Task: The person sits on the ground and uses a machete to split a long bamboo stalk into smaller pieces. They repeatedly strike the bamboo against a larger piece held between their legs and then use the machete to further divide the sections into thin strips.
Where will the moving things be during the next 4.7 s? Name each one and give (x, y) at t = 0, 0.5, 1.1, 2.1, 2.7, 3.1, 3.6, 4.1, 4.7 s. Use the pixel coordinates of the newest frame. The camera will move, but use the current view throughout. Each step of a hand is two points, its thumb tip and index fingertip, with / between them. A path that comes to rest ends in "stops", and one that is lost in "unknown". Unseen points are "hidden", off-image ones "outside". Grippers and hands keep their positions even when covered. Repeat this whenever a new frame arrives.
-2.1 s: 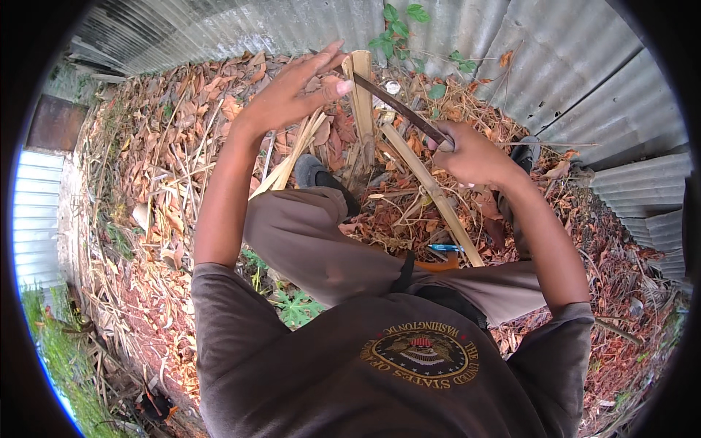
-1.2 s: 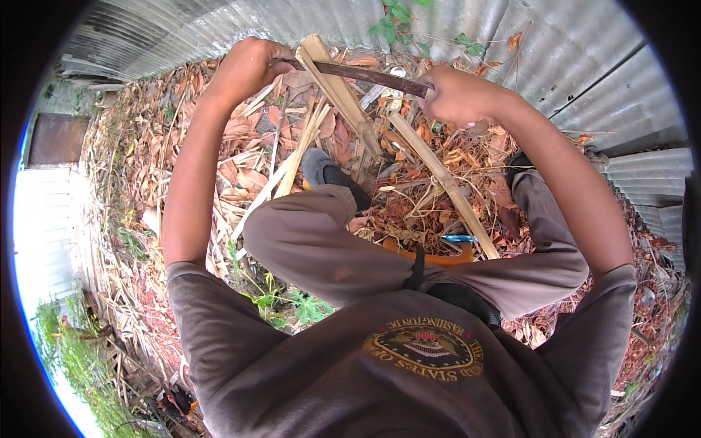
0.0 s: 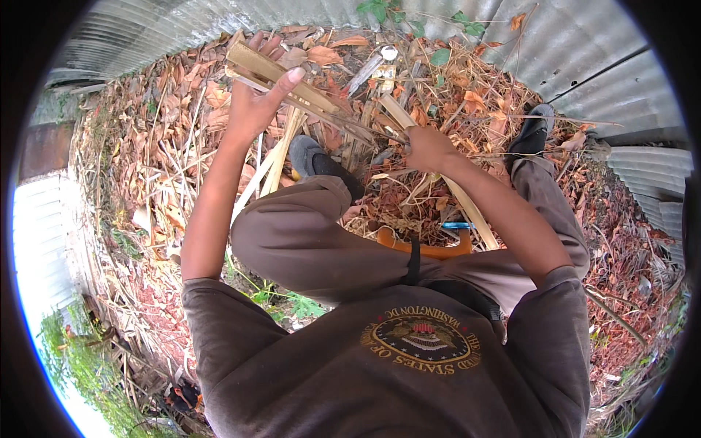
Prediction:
machete: (367, 130) (420, 163) (471, 199) (517, 178) (514, 169) (526, 170) (430, 78) (395, 71) (371, 75)
split bamboo piece: (301, 96) (290, 101) (182, 119) (237, 143) stops
long wide bamboo piece: (451, 184) (451, 184) (451, 184) (445, 167) (397, 38) (225, 166) (359, 99) (356, 75) (347, 79)
left hand: (295, 73)/(271, 45) (253, 60)/(263, 52) (112, 199)/(115, 189) (414, 122)/(403, 130) (332, 10)/(332, 9) outside (379, 72)/(374, 71) (394, 66)/(387, 63) (388, 71)/(384, 70)
right hand: (413, 156)/(414, 142) (415, 190)/(421, 182) (494, 236)/(495, 227) (504, 224)/(505, 224) (503, 216)/(504, 216) (506, 219)/(509, 218) (455, 212)/(460, 193) (431, 181)/(435, 166) (421, 175)/(418, 153)

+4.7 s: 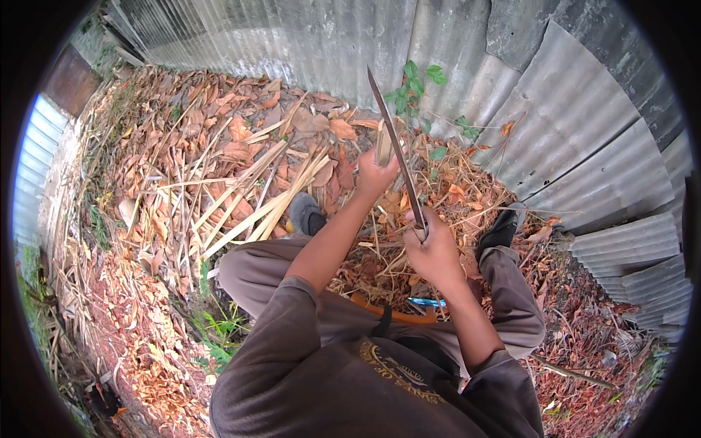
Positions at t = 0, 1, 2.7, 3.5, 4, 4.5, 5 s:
machete: (398, 151) (394, 148) (450, 115) (405, 147) (433, 146) (418, 143) (411, 154)
long wide bamboo piece: (383, 149) (384, 148) (382, 151) (397, 171) (413, 166) (411, 151) (407, 157)
left hand: (400, 153)/(397, 152) (400, 154)/(393, 156) (397, 158)/(391, 156) (367, 101)/(368, 57) (381, 108)/(390, 90) (367, 111)/(369, 106) (370, 133)/(371, 126)
right hand: (415, 230)/(416, 213) (409, 230)/(416, 211) (431, 217)/(440, 190) (420, 225)/(417, 215) (461, 200)/(459, 197) (456, 178)/(456, 170) (448, 192)/(448, 193)

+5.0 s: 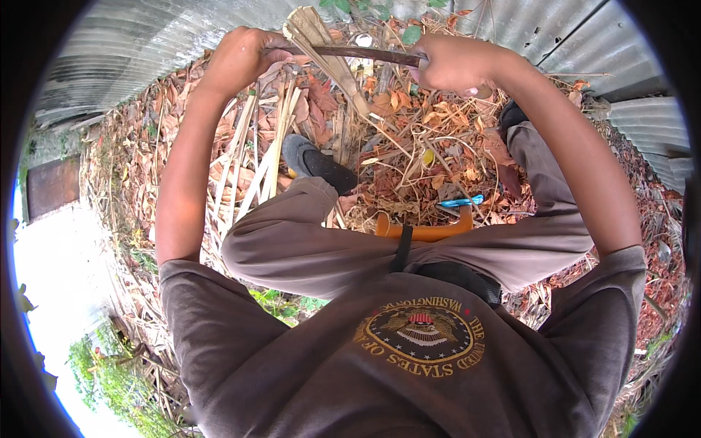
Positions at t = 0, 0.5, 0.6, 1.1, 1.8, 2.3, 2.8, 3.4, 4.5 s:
machete: (353, 53) (353, 75) (349, 77) (336, 70) (335, 75) (326, 65) (331, 81) (335, 96) (331, 105)
long wide bamboo piece: (331, 64) (316, 67) (314, 71) (311, 72) (297, 64) (297, 57) (297, 73) (277, 85) (292, 91)
left hand: (293, 55)/(292, 47) (273, 78)/(282, 73) (271, 82)/(280, 75) (283, 78)/(282, 70) (288, 84)/(282, 85) (278, 83)/(281, 79) (294, 91)/(281, 87) (289, 109)/(284, 102) (179, 197)/(211, 174)
right hand: (421, 79)/(426, 79) (407, 82)/(405, 75) (407, 81)/(401, 71) (408, 84)/(404, 82) (387, 78)/(387, 73) (385, 68)/(381, 61) (386, 82)/(387, 78) (394, 102)/(394, 100) (392, 105)/(388, 100)

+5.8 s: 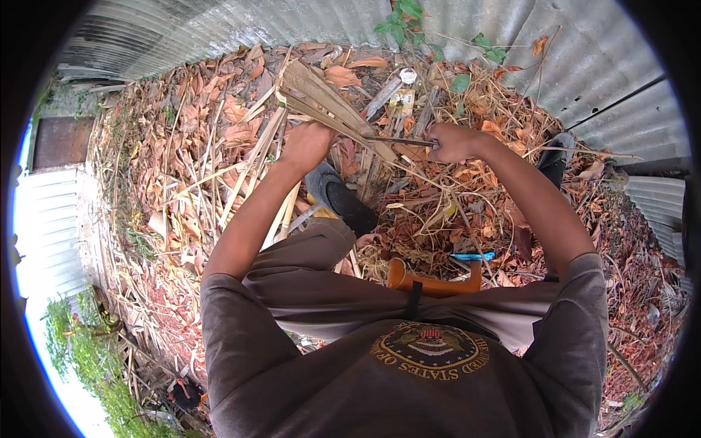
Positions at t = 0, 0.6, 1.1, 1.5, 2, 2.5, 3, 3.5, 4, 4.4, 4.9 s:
machete: (389, 139) (375, 116) (378, 146) (369, 154) (368, 151) (372, 154) (373, 150) (360, 158) (398, 183) (449, 214) (552, 192)
long wide bamboo piece: (340, 109) (348, 85) (344, 116) (332, 125) (335, 131) (336, 126) (341, 114) (335, 116) (423, 91) stops
narrow bamboo strip: hidden hidden (312, 105) (310, 143) (314, 140) (308, 135) (314, 134) (308, 145) (293, 144) (192, 194) hidden
left hand: (329, 139)/(329, 132) (328, 121)/(331, 116) (329, 113)/(316, 101) (326, 119)/(315, 108) (333, 119)/(324, 119) (342, 117)/(334, 127) (339, 111)/(332, 109) (322, 126)/(309, 108) (274, 105)/(280, 90) (88, 235)/(106, 227) (192, 269)/(206, 267)
right hand: (433, 155)/(432, 147) (433, 122)/(433, 113) (417, 178)/(422, 170) (401, 203)/(407, 204) (412, 194)/(413, 187) (403, 188)/(406, 177) (403, 200)/(408, 200) (392, 192)/(393, 178) (416, 217)/(416, 219) (479, 252)/(482, 244) (550, 253)/(553, 255)

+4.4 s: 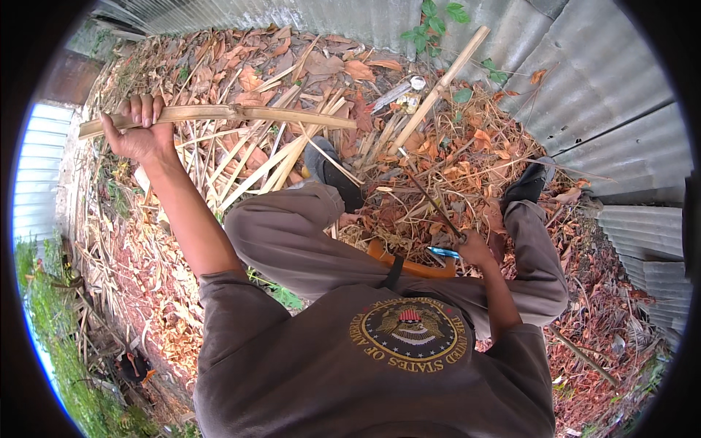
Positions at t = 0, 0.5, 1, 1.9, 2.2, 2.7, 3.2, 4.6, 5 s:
machete: (434, 206) (530, 195) (608, 274) hidden hidden (514, 293) (507, 298) (564, 300) (575, 292)
long wide bamboo piece: (440, 88) (440, 88) (440, 88) (449, 58) (441, 31) (515, 5) (507, 56) (428, 97) (419, 91)
left hand: (104, 117)/(126, 115) (178, 209)/(189, 214) (354, 88)/(345, 79) (408, 87)/(402, 91) (402, 43)/(405, 58) (440, 57)/(435, 72) (412, 53)/(414, 59) (435, 51)/(408, 50) (431, 66)/(403, 64)
right hand: (457, 244)/(460, 238) (525, 249)/(527, 252) (580, 296)/(584, 304) (485, 303)/(491, 305) (497, 254)/(503, 254) (462, 242)/(470, 236) (485, 313)/(495, 313) (527, 319)/(523, 325) (538, 317)/(532, 326)

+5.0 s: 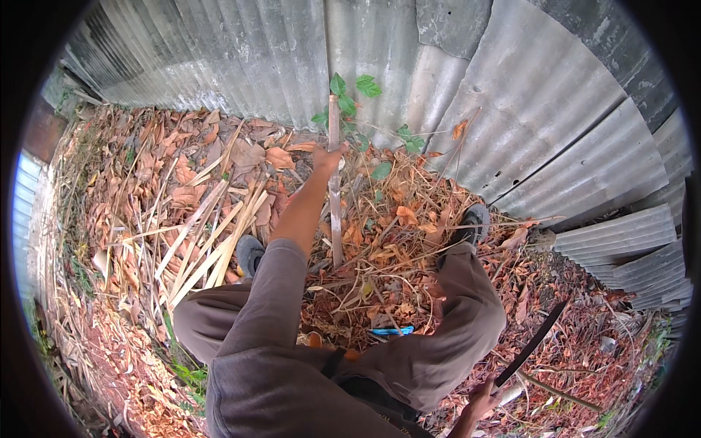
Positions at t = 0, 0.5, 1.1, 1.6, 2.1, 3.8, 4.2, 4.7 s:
machete: (531, 344) (577, 332) (321, 218) (272, 213) (290, 205) (287, 218) (419, 123) (304, 131)
long wide bamboo piece: (334, 181) (284, 168) (206, 255) (198, 206) hidden hidden hidden hidden
left hand: (351, 145)/(324, 146) (278, 96)/(272, 124) (192, 154)/(201, 181) (179, 127)/(191, 147) (191, 130)/(200, 152) (212, 120)/(220, 141) (201, 129)/(207, 148) (193, 138)/(199, 154)
right hand: (494, 377)/(489, 386) (506, 370)/(508, 365) (315, 283)/(317, 281) (277, 257)/(284, 266) (297, 262)/(300, 264) (298, 261)/(298, 260) (292, 203)/(296, 195) (283, 223)/(281, 218)

